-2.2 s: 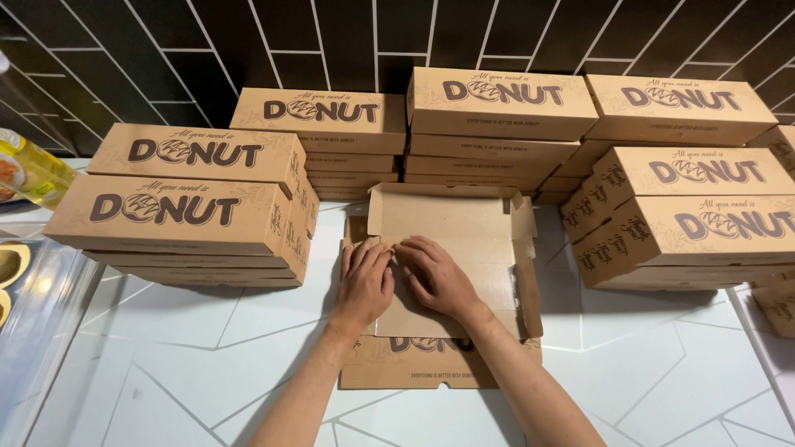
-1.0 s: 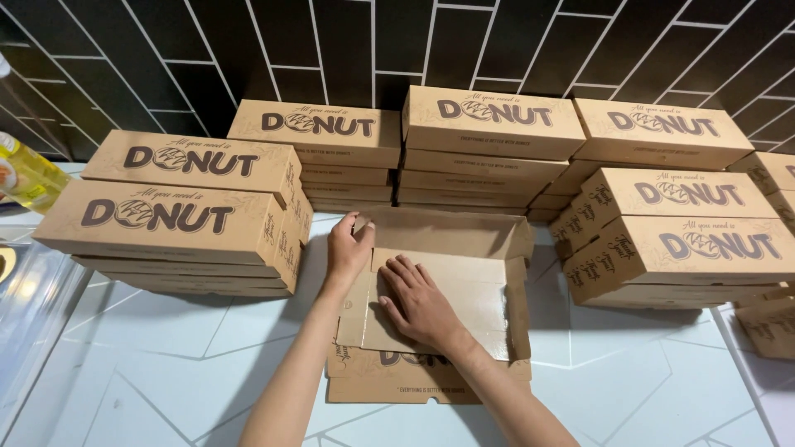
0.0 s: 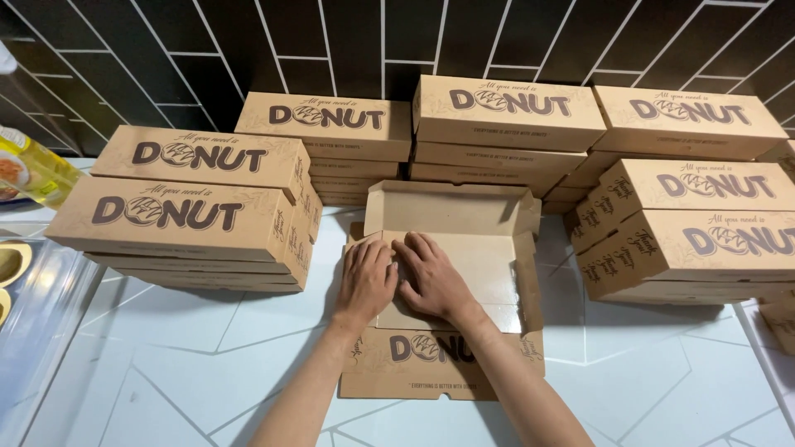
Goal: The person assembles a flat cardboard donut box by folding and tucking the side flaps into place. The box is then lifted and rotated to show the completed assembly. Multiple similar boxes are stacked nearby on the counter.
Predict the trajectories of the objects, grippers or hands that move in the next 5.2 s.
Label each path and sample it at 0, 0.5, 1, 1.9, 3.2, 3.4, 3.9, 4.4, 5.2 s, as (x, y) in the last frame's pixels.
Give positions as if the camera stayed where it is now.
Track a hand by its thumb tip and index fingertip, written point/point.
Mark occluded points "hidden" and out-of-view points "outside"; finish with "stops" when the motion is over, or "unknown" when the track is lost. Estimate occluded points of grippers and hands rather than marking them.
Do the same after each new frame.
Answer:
left hand: (395, 264)/(391, 256) (389, 266)/(393, 247) (389, 264)/(392, 248) (388, 264)/(394, 250) (389, 261)/(391, 244) (388, 262)/(392, 253) (387, 263)/(393, 252) (388, 263)/(394, 252) (381, 271)/(363, 256)
right hand: (401, 285)/(394, 242) (399, 277)/(397, 249) (400, 274)/(399, 239) (401, 280)/(394, 250) (404, 276)/(397, 255) (399, 275)/(392, 246) (401, 277)/(395, 252) (404, 276)/(402, 260) (417, 288)/(414, 257)

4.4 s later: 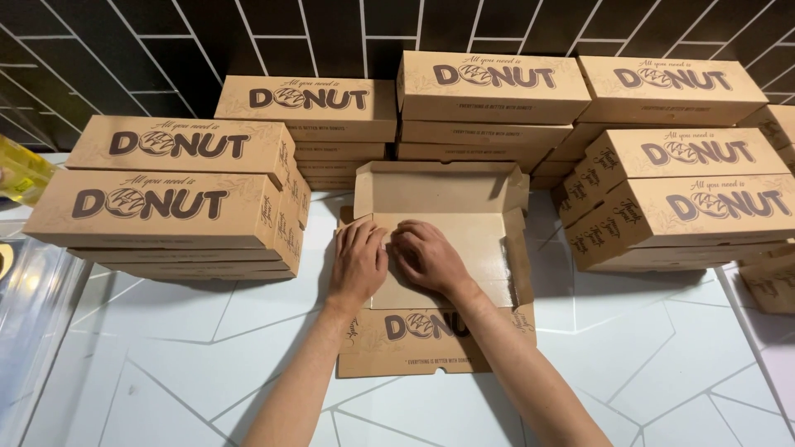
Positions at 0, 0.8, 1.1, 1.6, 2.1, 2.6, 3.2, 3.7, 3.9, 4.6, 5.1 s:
left hand: (379, 247)/(385, 235) (373, 254)/(354, 241) (373, 254)/(345, 236) (382, 267)/(391, 250) (386, 266)/(384, 260) (380, 264)/(383, 244) (383, 267)/(384, 237) (387, 265)/(384, 241) (384, 268)/(384, 261) (382, 264)/(379, 236) (384, 265)/(382, 235)
right hand: (396, 259)/(393, 243) (410, 270)/(406, 239) (411, 268)/(408, 238) (410, 273)/(396, 230) (401, 283)/(384, 244) (393, 280)/(384, 247) (394, 282)/(384, 250) (398, 278)/(399, 268) (402, 275)/(394, 249) (395, 277)/(400, 272) (397, 278)/(399, 276)

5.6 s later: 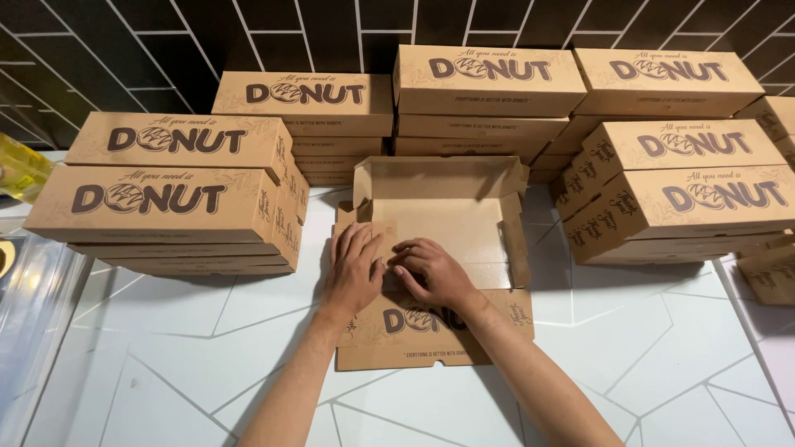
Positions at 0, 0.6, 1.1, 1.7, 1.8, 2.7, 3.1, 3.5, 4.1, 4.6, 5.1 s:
left hand: (383, 259)/(382, 236) (391, 267)/(389, 254) (395, 272)/(388, 262) (389, 273)/(385, 260) (380, 277)/(381, 250) (365, 249)/(363, 242) (378, 271)/(389, 266) (373, 265)/(379, 263) (379, 262)/(378, 260) (373, 265)/(384, 259) (376, 264)/(367, 222)
right hand: (396, 270)/(400, 270) (402, 260)/(394, 239) (401, 258)/(394, 234) (398, 264)/(395, 258) (401, 264)/(402, 268) (404, 261)/(407, 234) (398, 272)/(387, 248) (394, 273)/(385, 260) (388, 284)/(394, 280) (393, 285)/(399, 285) (388, 291)/(385, 282)

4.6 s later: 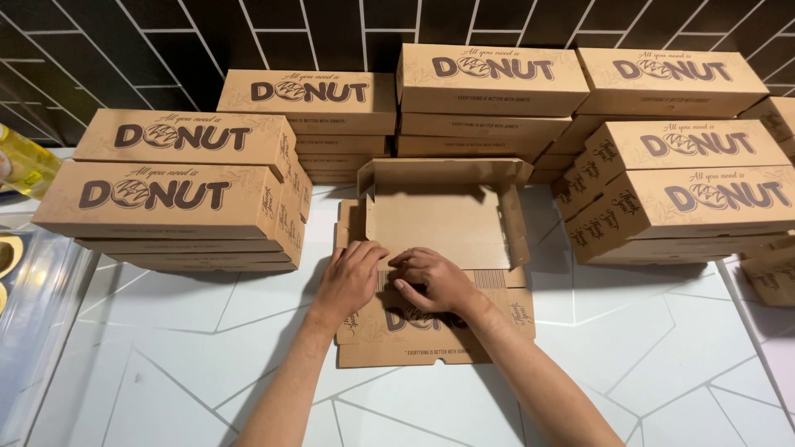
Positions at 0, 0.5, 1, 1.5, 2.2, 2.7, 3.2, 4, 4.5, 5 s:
left hand: (375, 264)/(385, 259) (378, 264)/(368, 222) (373, 272)/(374, 227) (367, 275)/(377, 224) (372, 278)/(375, 224) (368, 278)/(379, 227) (366, 276)/(379, 228) (364, 274)/(378, 227) (362, 273)/(379, 227) (397, 274)/(395, 246)
right hand: (394, 284)/(400, 285) (389, 291)/(386, 281) (387, 294)/(382, 281) (385, 286)/(373, 271) (383, 283)/(376, 272) (380, 286)/(375, 272) (382, 282)/(372, 259) (385, 279)/(378, 255) (386, 279)/(381, 258) (491, 206)/(512, 180)

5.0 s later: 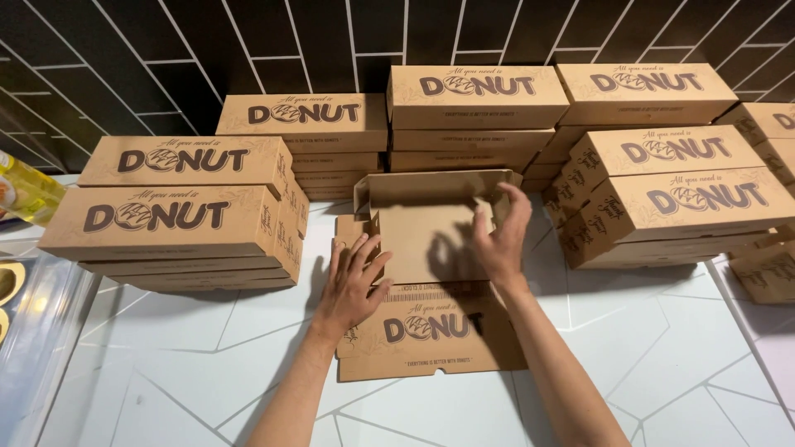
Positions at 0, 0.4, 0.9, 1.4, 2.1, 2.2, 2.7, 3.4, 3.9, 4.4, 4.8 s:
foldable brown cardboard donut box: (437, 228) (437, 234) (447, 235) (426, 247) (423, 246) (422, 243) (416, 238) (421, 230) (416, 230) (427, 227) (427, 226)
left hand: (393, 280)/(391, 253) (369, 275)/(370, 267) (460, 267)/(453, 248) (495, 221)/(481, 225) (497, 232)/(484, 227) (514, 237)/(496, 229) (506, 247)/(492, 232) (498, 254)/(496, 248) (478, 255)/(483, 254) (493, 247)/(484, 275) (499, 244)/(493, 271)
right hand: (482, 211)/(500, 186) (505, 196)/(512, 193) (534, 189)/(532, 174) (506, 222)/(501, 206) (515, 224)/(508, 211) (521, 226)/(513, 214) (523, 235)/(516, 220) (530, 237)/(517, 223) (526, 242)/(514, 232) (533, 239)/(521, 226) (540, 232)/(524, 224)

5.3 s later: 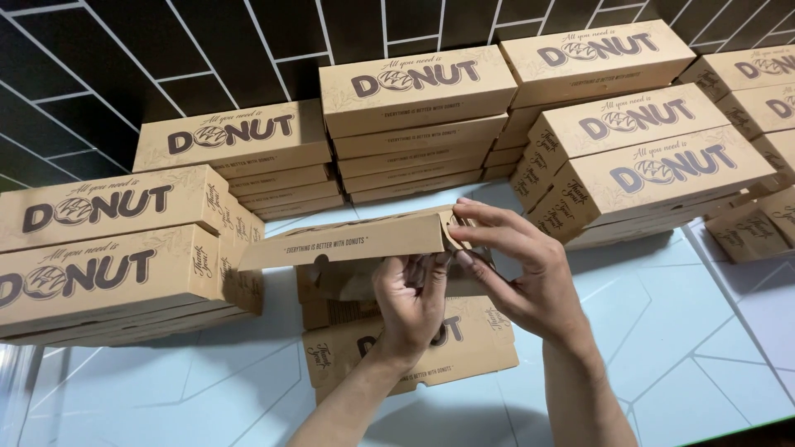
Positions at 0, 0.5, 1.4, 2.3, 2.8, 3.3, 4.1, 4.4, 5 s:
foldable brown cardboard donut box: (363, 251) (353, 259) (391, 237) (367, 250) (363, 254) (356, 252) (355, 248) (357, 257) (329, 262)
left hand: (447, 256)/(444, 254) (431, 271)/(429, 269) (429, 247)/(425, 242) (456, 266)/(439, 229) (417, 249)/(384, 214) (447, 265)/(449, 232) (453, 255)/(432, 229) (455, 271)/(452, 260) (412, 264)/(397, 269)
right hand: (460, 258)/(450, 232) (447, 262)/(451, 217) (450, 259)/(451, 187) (441, 283)/(445, 209) (478, 249)/(477, 222) (464, 246)/(462, 235) (463, 245)/(460, 230) (467, 242)/(461, 230) (455, 220)/(442, 214)

